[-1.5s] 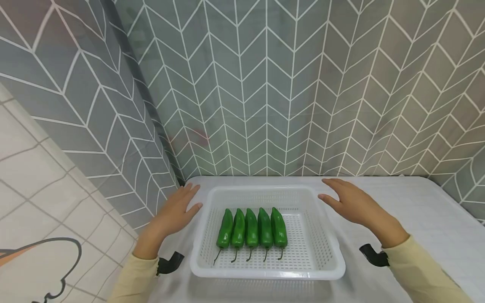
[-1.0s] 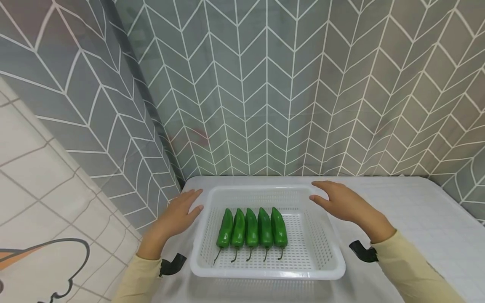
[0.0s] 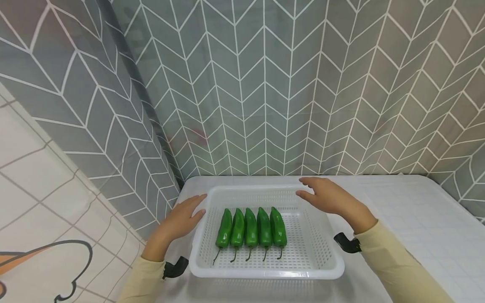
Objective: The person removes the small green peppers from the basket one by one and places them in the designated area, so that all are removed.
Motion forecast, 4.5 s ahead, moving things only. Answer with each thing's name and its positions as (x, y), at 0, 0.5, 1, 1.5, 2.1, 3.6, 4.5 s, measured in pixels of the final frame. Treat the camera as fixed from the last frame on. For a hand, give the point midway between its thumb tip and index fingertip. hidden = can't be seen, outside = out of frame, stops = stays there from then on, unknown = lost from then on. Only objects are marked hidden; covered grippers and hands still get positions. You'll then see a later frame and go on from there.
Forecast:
right hand: (298, 188) (293, 189) (285, 190) (282, 192) (277, 197) (276, 210) (278, 218)

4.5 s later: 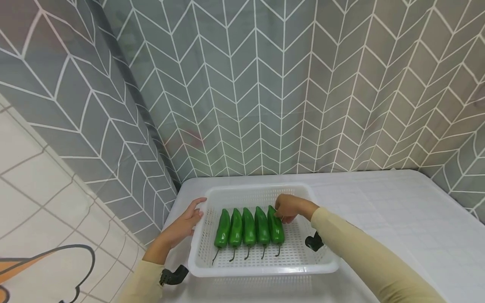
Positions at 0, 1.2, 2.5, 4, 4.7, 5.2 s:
small green pepper: (276, 226) (275, 224) (280, 209) (301, 198) (315, 195) (322, 197)
right hand: (275, 216) (273, 217) (276, 199) (298, 187) (312, 184) (320, 188)

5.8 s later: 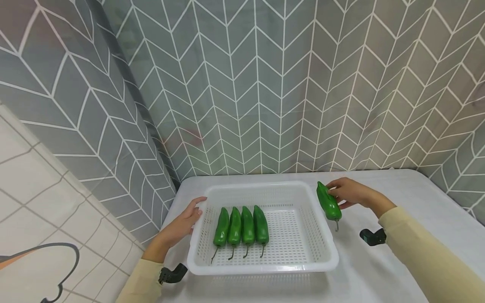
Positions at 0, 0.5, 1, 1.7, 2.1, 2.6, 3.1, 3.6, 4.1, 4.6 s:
small green pepper: (328, 203) (330, 210) (330, 218) stops
right hand: (328, 193) (328, 201) (327, 210) (328, 215) (330, 215) (334, 207) (330, 201) (323, 194) (319, 186) (316, 178)

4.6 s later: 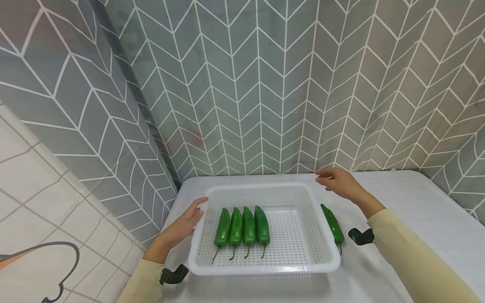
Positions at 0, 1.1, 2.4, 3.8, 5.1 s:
right hand: (317, 178) (297, 170) (273, 182) (262, 208) (259, 218)

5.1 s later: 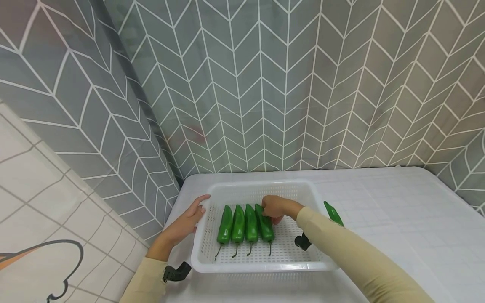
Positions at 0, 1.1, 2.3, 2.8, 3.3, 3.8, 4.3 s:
small green pepper: (264, 224) (266, 217) (276, 205) (284, 203) (289, 200) (295, 198) (300, 197)
right hand: (261, 216) (263, 206) (273, 194) (280, 191) (286, 189) (292, 187) (298, 186)

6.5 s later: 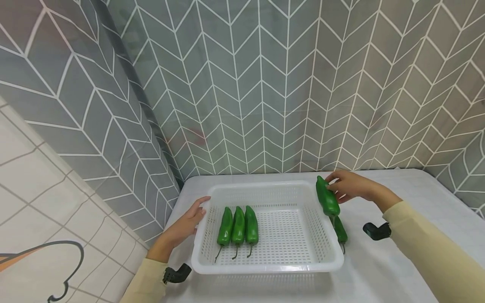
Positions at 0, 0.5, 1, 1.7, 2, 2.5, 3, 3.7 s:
small green pepper: (327, 198) (332, 200) (338, 204) (347, 213) (349, 216) (348, 221) stops
right hand: (326, 187) (331, 189) (339, 193) (347, 202) (348, 205) (347, 209) (346, 212) (346, 204)

